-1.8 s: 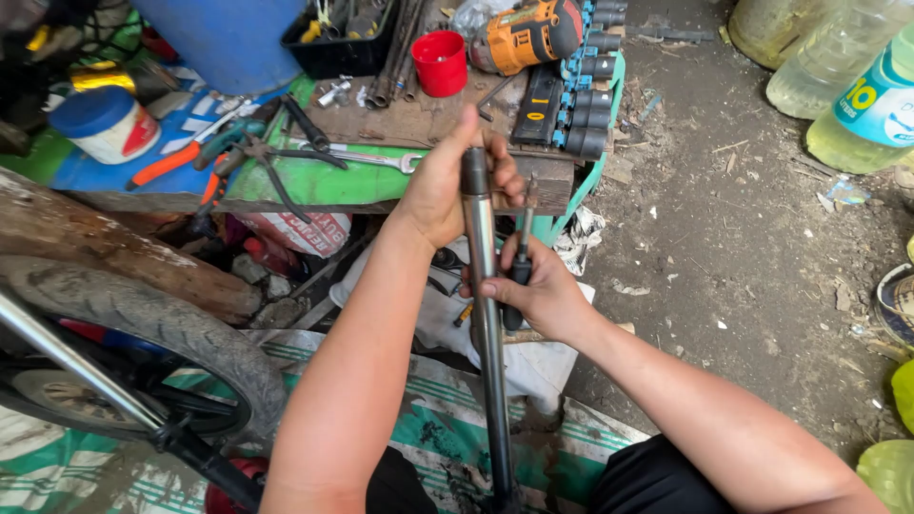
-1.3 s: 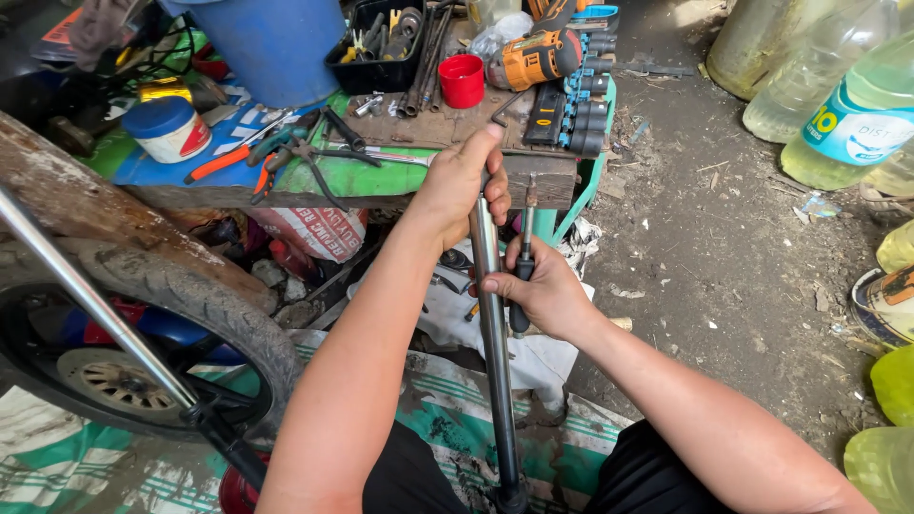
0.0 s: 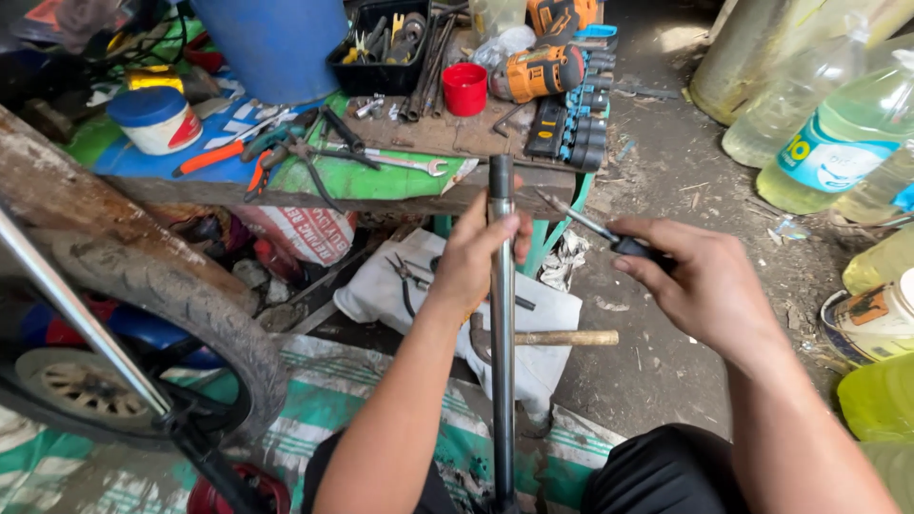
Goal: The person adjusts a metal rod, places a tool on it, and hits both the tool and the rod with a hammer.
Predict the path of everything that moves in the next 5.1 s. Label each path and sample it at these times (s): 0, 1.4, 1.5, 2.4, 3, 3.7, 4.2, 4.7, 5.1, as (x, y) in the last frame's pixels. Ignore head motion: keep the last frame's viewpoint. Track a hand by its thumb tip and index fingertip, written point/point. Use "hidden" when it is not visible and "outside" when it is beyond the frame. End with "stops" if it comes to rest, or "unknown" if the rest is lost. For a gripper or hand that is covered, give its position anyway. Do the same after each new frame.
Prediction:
chrome fork tube (metal rod): (503, 331) (512, 354) (510, 355) (529, 357) (536, 368) (526, 339) (506, 332) stops
black-handled screwdriver: (607, 236) (616, 223) (603, 232) (651, 213) (650, 209) (611, 167) (528, 252) (395, 168) (426, 197)
claw hammer with wooden handle: (543, 338) (543, 338) (543, 338) (543, 338) (543, 338) (543, 338) (543, 338) (528, 348) (529, 364)
left hand: (518, 217)/(520, 181) (550, 239)/(532, 228) (545, 240)/(527, 229) (564, 256)/(552, 254) (561, 256)/(536, 232) (540, 232)/(530, 242) (517, 255)/(549, 231) (432, 170)/(405, 151) (455, 197)/(432, 183)
right hand: (616, 263)/(612, 228) (656, 240)/(615, 213) (639, 253)/(606, 229) (685, 253)/(666, 212) (685, 215)/(659, 186) (646, 204)/(654, 185) (542, 262)/(547, 243) (517, 364)/(521, 358) (509, 367)/(513, 363)

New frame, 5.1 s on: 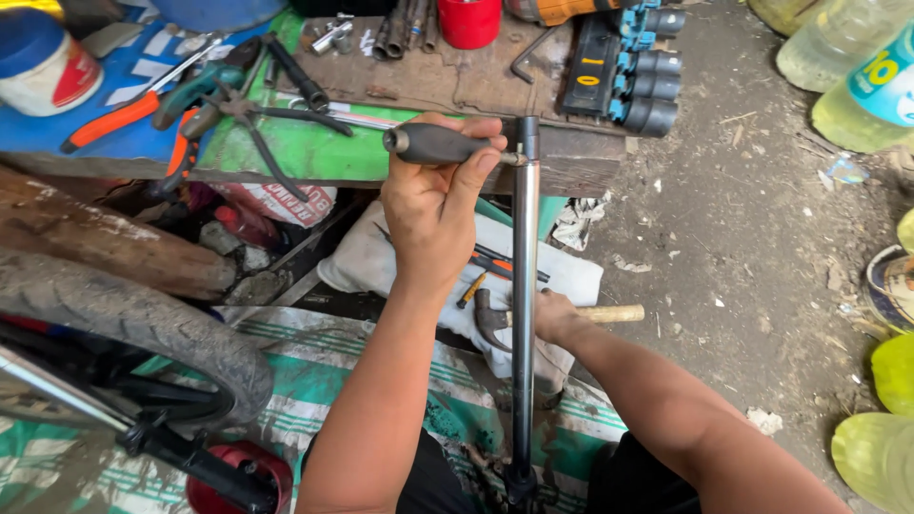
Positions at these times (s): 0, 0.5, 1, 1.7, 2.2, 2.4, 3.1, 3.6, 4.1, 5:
chrome fork tube (metal rod): (524, 303) (524, 303) (524, 303) (524, 303) (524, 303) (524, 303) (524, 303) (524, 303) (524, 303) (569, 334)
black-handled screwdriver: (454, 147) (566, 138) (581, 177) (576, 153) (582, 154) (593, 164) (424, 122) (445, 267) (466, 318) (466, 318)
claw hammer with wooden handle: (554, 317) (667, 305) (835, 230) (774, 172) (803, 189) (743, 179) (866, 203) (719, 230) (675, 235) (759, 208)
left hand: (494, 147)/(463, 127) (584, 151)/(565, 113) (577, 148)/(560, 126) (588, 132)/(574, 113) (592, 134)/(578, 109) (597, 135)/(583, 109) (462, 127)/(441, 81) (419, 271)/(416, 258) (441, 267)/(431, 254) (606, 233)/(576, 225)
right hand: (531, 319)/(535, 314) (619, 307)/(609, 311) (785, 264)/(804, 232) (774, 173)/(741, 3) (772, 177)/(744, 19) (744, 187)/(709, 59) (799, 225)/(827, 126) (694, 229)/(704, 202) (655, 239)/(660, 209) (723, 222)/(746, 180)

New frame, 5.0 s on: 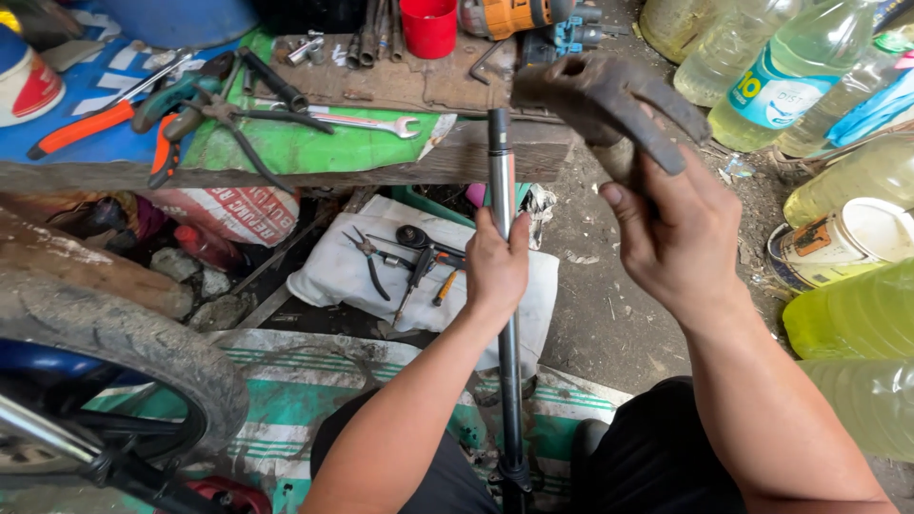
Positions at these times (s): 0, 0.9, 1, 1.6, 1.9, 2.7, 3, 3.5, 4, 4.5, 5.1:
chrome fork tube (metal rod): (507, 307) (512, 313) (505, 308) (471, 310) (464, 312) (476, 315) (470, 318) (470, 322) (473, 328) stops
claw hammer with wooden handle: (621, 157) (582, 149) (603, 139) (557, 199) (546, 199) (554, 186) (600, 179) (571, 188) (602, 195) (580, 208) (564, 211)
left hand: (531, 219)/(506, 216) (533, 222)/(508, 223) (522, 218)/(501, 217) (479, 221)/(474, 226) (500, 229)/(474, 245) (513, 266)/(495, 258) (477, 233)/(484, 261) (495, 242)/(489, 252) (500, 250)/(489, 261) stops
right hand: (609, 183)/(619, 148) (582, 173)/(581, 129) (596, 164)/(606, 124) (546, 213)/(564, 169) (535, 210)/(552, 168) (550, 206)/(564, 169) (588, 184)/(620, 139) (566, 203)/(586, 158) (582, 206)/(595, 173) (560, 217)/(568, 209) (548, 217)/(556, 212)

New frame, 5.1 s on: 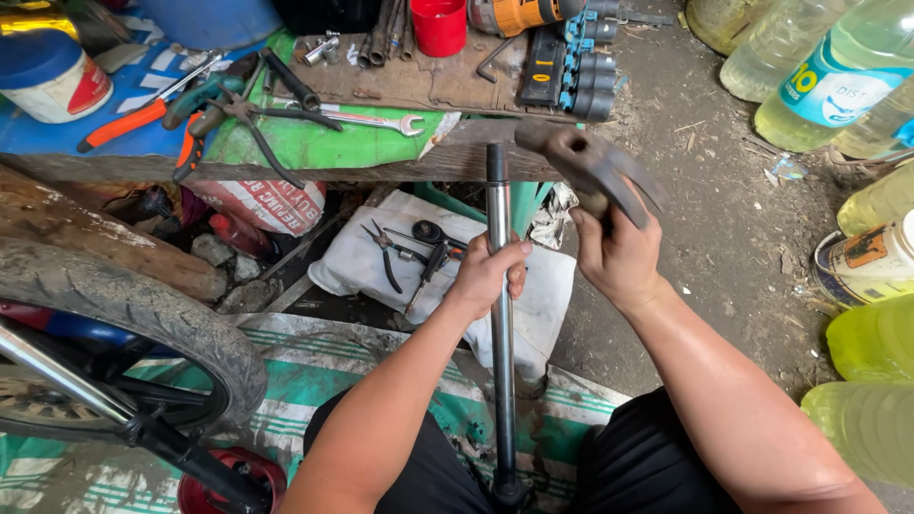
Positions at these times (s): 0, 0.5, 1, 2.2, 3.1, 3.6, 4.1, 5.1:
claw hammer with wooden handle: (596, 200) (607, 192) (620, 208) (619, 194) (575, 188) (625, 192) (602, 201) (606, 191)
left hand: (532, 245)/(518, 258) (528, 241)/(519, 246) (542, 243)/(530, 244) (540, 240)/(523, 249) (496, 270)/(482, 268) (520, 233)/(507, 243) (524, 236)/(502, 233) (539, 250)/(521, 255)
right hand: (579, 206)/(588, 201) (590, 204)/(608, 194) (600, 218)/(610, 222) (603, 202)/(627, 163) (564, 206)/(584, 171) (604, 202)/(639, 160) (589, 208)/(598, 206) (595, 199)/(603, 185)

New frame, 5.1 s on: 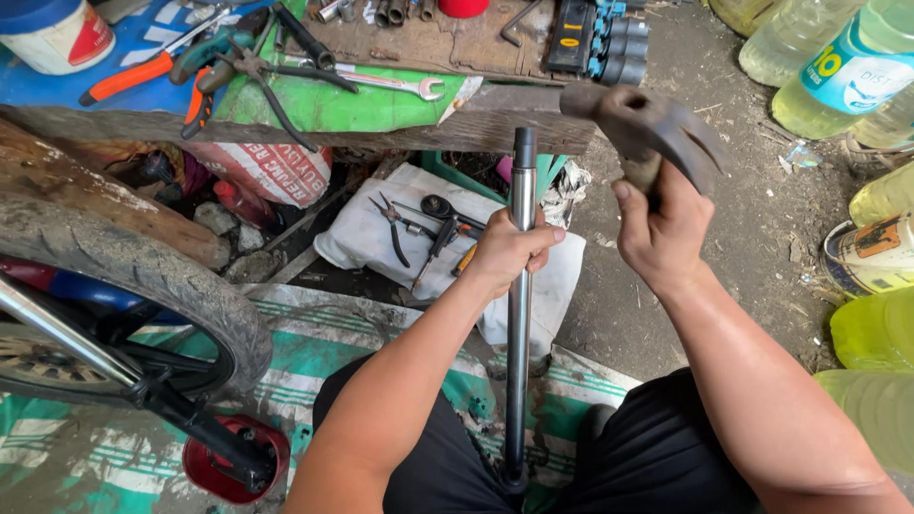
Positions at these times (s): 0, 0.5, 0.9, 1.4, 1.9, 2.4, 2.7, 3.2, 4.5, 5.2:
chrome fork tube (metal rod): (518, 308) (526, 307) (517, 308) (523, 322) (526, 319) (542, 303) (540, 291) (544, 286) (530, 294) (535, 302)
claw hammer with wooden handle: (641, 170) (647, 160) (642, 168) (612, 157) (644, 162) (632, 169) (651, 166) (650, 166) (664, 189) (640, 148)
left hand: (562, 230)/(543, 236) (547, 207)/(534, 213) (515, 195)/(524, 214) (547, 235)/(519, 234) (541, 249)/(518, 242) (545, 205)/(540, 213) (556, 191)/(527, 182) (557, 225)/(566, 221) (553, 233)/(529, 220) (553, 239)/(532, 227)
right hand: (629, 178)/(638, 163) (634, 167)/(668, 119) (627, 170)/(653, 134) (594, 169)/(615, 156) (622, 168)/(650, 129) (620, 176)/(639, 144) (637, 171)/(662, 133) (629, 177)/(661, 138) (633, 191)/(637, 196) (622, 161)/(643, 152)

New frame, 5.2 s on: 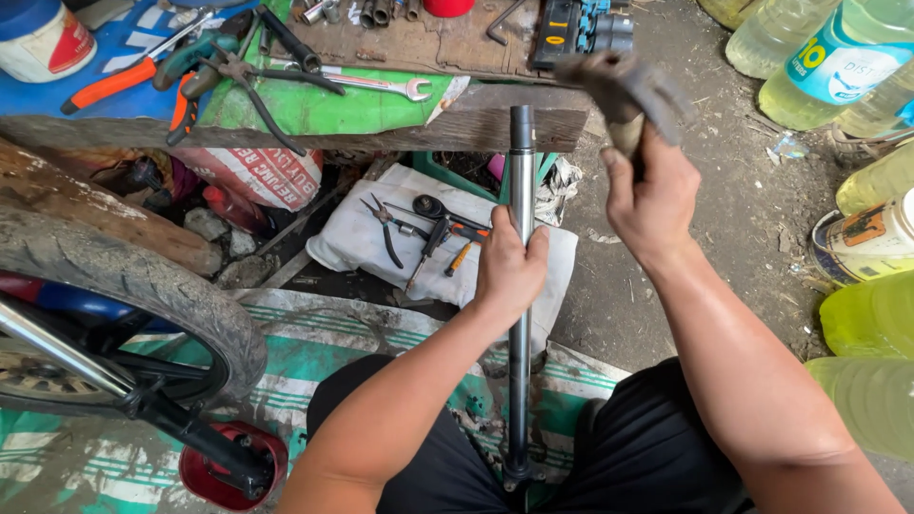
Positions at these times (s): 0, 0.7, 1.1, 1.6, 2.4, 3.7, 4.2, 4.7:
chrome fork tube (metal rod): (521, 294) (523, 274) (525, 242) (538, 239) (513, 247) stops
black-handled screwdriver: (427, 253) (427, 253) (427, 253) (427, 253) (427, 253) (442, 148) (421, 122) (437, 123)
claw hammer with wooden handle: (626, 138) (644, 159) (641, 174) (646, 170) (658, 172) (608, 195) stops
left hand: (542, 232)/(521, 221) (545, 212)/(531, 211) (540, 199)/(527, 202) (541, 204)/(521, 199) (377, 247)/(397, 236) (456, 156)/(441, 128) (435, 117)/(407, 107) (460, 123)/(427, 104)
right hand: (608, 151)/(628, 143) (630, 171)/(662, 131) (622, 180)/(645, 147) (627, 165)/(640, 147) (635, 162)/(666, 158) (592, 206)/(611, 185) stops

